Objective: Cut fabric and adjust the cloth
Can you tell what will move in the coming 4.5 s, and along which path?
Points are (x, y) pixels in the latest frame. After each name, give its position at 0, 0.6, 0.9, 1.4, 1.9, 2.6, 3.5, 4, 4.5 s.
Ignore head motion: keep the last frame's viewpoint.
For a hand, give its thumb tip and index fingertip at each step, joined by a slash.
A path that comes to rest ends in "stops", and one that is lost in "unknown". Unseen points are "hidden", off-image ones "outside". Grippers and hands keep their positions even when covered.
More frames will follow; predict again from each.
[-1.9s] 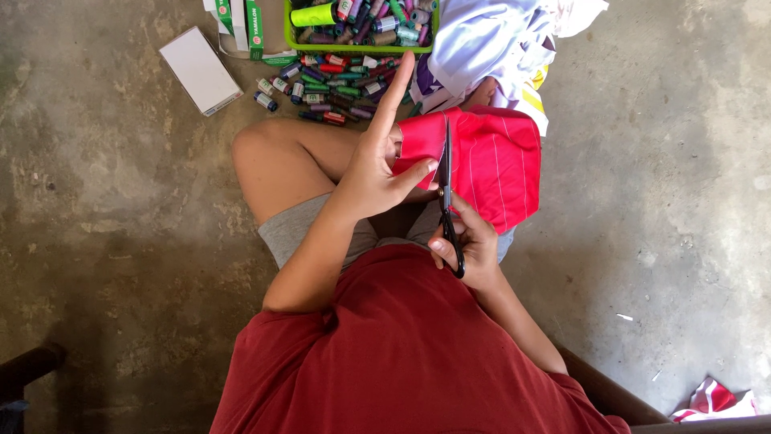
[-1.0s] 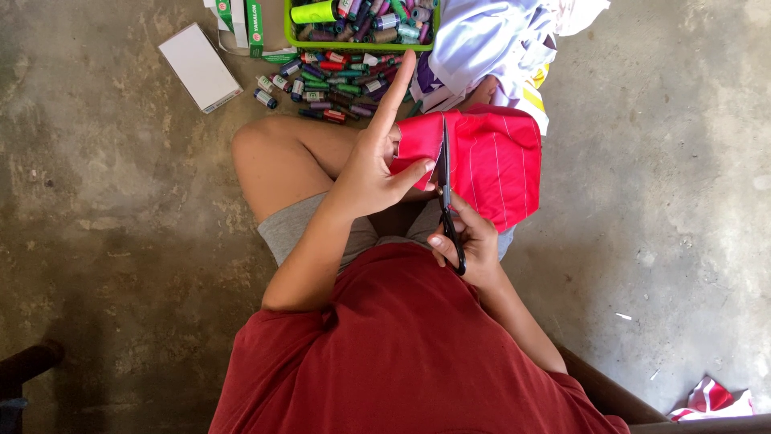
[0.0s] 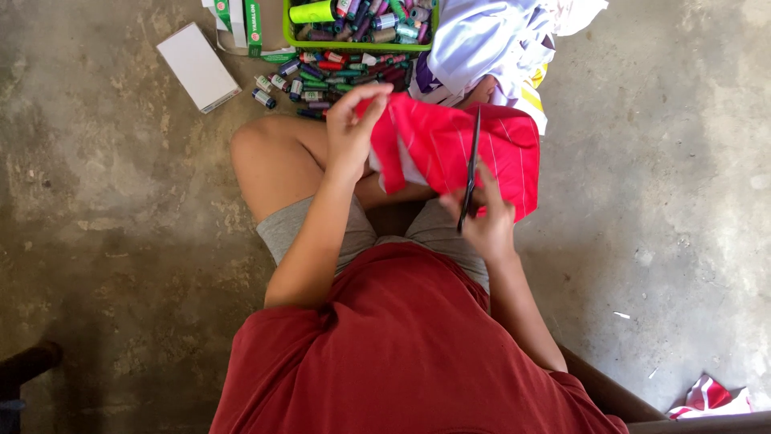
red fabric with white pinstripes: (455, 151) (458, 157) (555, 117) (480, 155) (471, 154) (479, 148) stops
black scissors: (471, 172) (487, 164) outside (576, 175) (540, 147) (448, 191) stops
left hand: (385, 97)/(391, 89) (398, 140)/(397, 144) (431, 120)/(441, 93) (395, 216)/(422, 191) (410, 186)/(418, 166) (422, 132)/(417, 87) (432, 142)/(415, 55) (439, 155)/(411, 53) (439, 156)/(409, 53)
right hand: (442, 203)/(478, 163) (486, 189)/(478, 174) (703, 131)/outside (566, 203)/(578, 167) (511, 184)/(534, 161) (453, 241)/(445, 190) (452, 249)/(448, 196) (447, 249)/(445, 193) (441, 250)/(444, 191)

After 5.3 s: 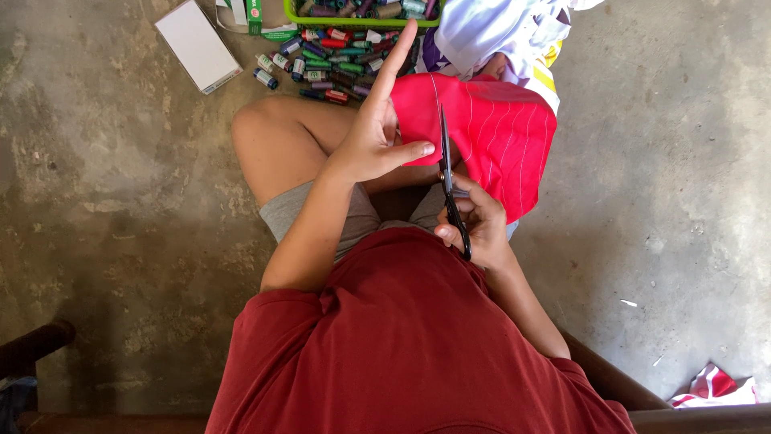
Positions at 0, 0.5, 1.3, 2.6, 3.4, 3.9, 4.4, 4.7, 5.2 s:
red fabric with white pinstripes: (485, 135) (483, 136) (482, 138) (471, 140) (481, 144) (519, 121) (504, 148) (500, 144) (488, 146)
black scissors: (448, 181) (446, 181) (444, 180) (539, 139) (588, 159) (750, 155) (636, 147) (567, 152) (510, 159)
left hand: (441, 141)/(411, 29) (441, 143)/(408, 32) (436, 145)/(406, 34) (387, 163)/(392, 145) (395, 186)/(407, 183) (416, 131)/(430, 107) (415, 154)/(422, 138) (440, 162)/(443, 144) (419, 187)/(427, 171)
right hand: (439, 229)/(446, 174) (435, 227)/(443, 173) (432, 225)/(444, 175) (526, 169)/(543, 144) (580, 169)/(584, 181) (675, 156)/(757, 158) (587, 173)/(627, 157) (528, 184)/(551, 162) (507, 196)/(494, 164)

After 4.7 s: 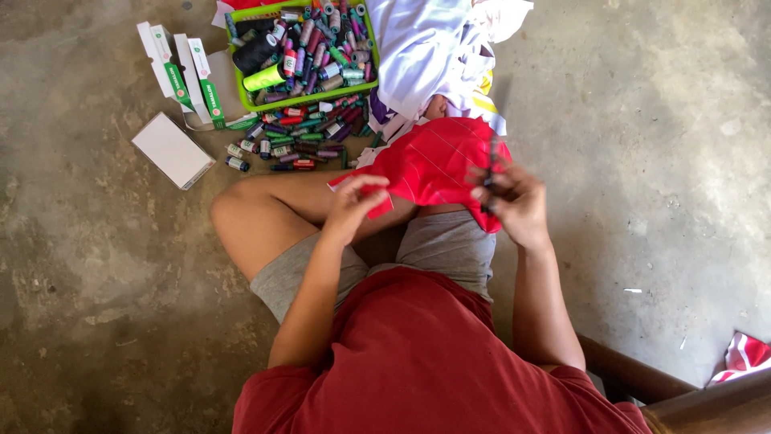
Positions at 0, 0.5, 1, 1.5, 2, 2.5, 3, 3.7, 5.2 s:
red fabric with white pinstripes: (436, 164) (433, 168) (440, 156) (432, 156) (431, 162) (430, 162) (427, 162) (424, 165) (420, 167)
black scissors: (492, 157) (443, 174) (424, 197) (412, 210) (414, 207) (409, 211) (406, 210) (402, 209) (397, 212)
left hand: (389, 192)/(388, 175) (382, 218)/(387, 203) (375, 161)/(363, 125) (374, 160)/(354, 109) (364, 151)/(351, 110) (356, 142)/(331, 103) (372, 162)/(334, 106) (379, 173)/(335, 106) (379, 188)/(329, 114)
right hand: (468, 192)/(482, 168) (448, 207)/(433, 182) (452, 244)/(412, 203) (451, 251)/(403, 217) (447, 245)/(408, 209) (443, 247)/(402, 214) (437, 247)/(400, 212) (422, 253)/(396, 213) (411, 261)/(391, 214)

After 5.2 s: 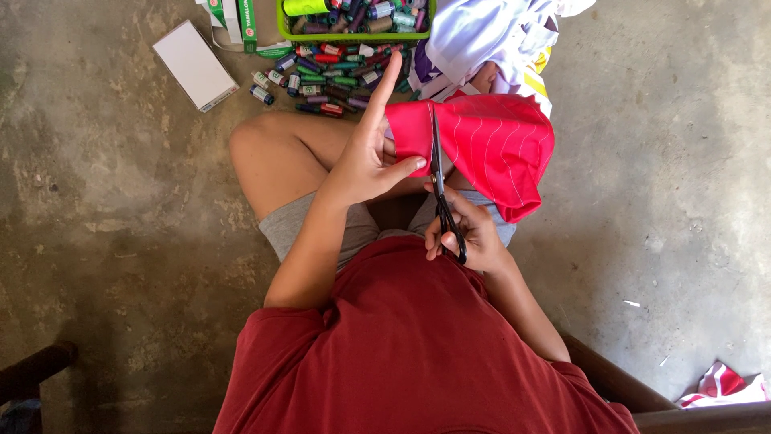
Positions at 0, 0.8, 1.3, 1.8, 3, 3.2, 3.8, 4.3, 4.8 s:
left hand: (427, 155)/(395, 58) (384, 103)/(391, 90) (387, 93)/(402, 79) (399, 109)/(402, 65) (426, 148)/(383, 67) (423, 146)/(380, 67) (421, 147)/(376, 66) stops
right hand: (445, 240)/(429, 185) (441, 237)/(436, 209) (457, 222)/(432, 190) (456, 221)/(433, 191) (441, 224)/(429, 183) (439, 225)/(428, 183) (435, 224)/(427, 183) stops

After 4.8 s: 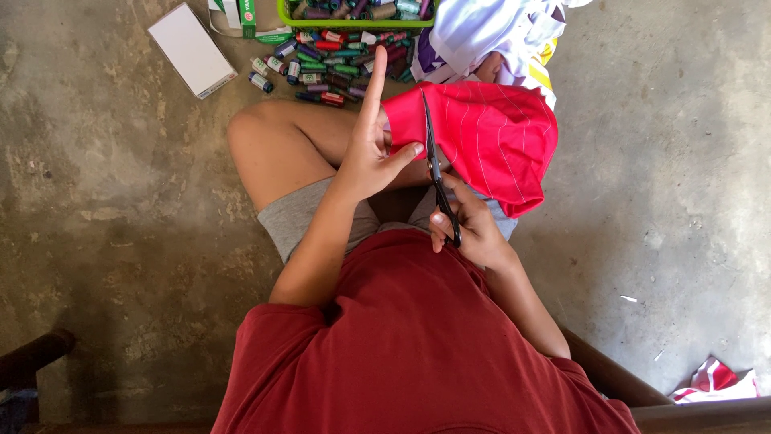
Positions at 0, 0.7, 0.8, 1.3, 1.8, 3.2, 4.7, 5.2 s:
red fabric with white pinstripes: (481, 135) (465, 134) (466, 136) (488, 98) (473, 131) (469, 137) (485, 135) (482, 133)
black scissors: (435, 170) (521, 149) (503, 152) (638, 125) (573, 135) (480, 163) (446, 192) (446, 193)
left hand: (423, 139)/(377, 54) (394, 124)/(376, 76) (400, 143)/(396, 112) (387, 65)/(387, 49) (412, 197)/(422, 196) (390, 210)/(403, 201) (426, 135)/(414, 61) (423, 134)/(391, 46)
right hand: (434, 215)/(429, 177) (483, 181)/(530, 155) (490, 188)/(515, 156) (616, 116)/(618, 144) (563, 176)/(578, 143) (458, 202)/(472, 168) (443, 232)/(435, 188) (444, 235)/(439, 189)

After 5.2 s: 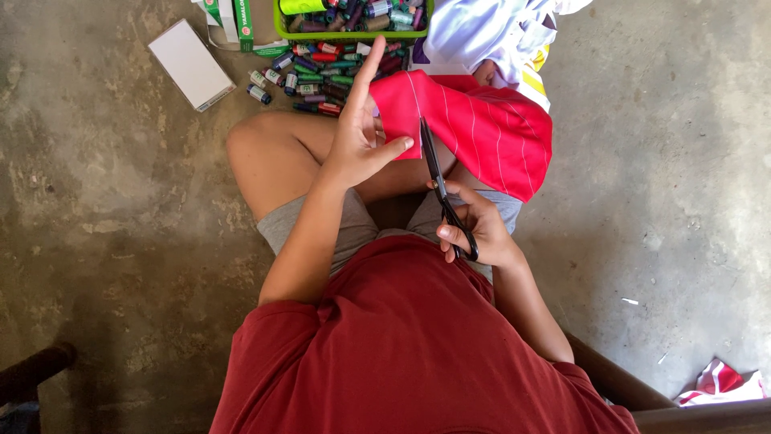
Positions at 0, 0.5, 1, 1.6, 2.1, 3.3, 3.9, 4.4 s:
left hand: (414, 130)/(380, 45) (418, 145)/(388, 53) (424, 150)/(388, 56) (426, 157)/(388, 57) (426, 160)/(390, 60) (427, 163)/(385, 63) (426, 165)/(382, 64) (423, 166)/(380, 67)

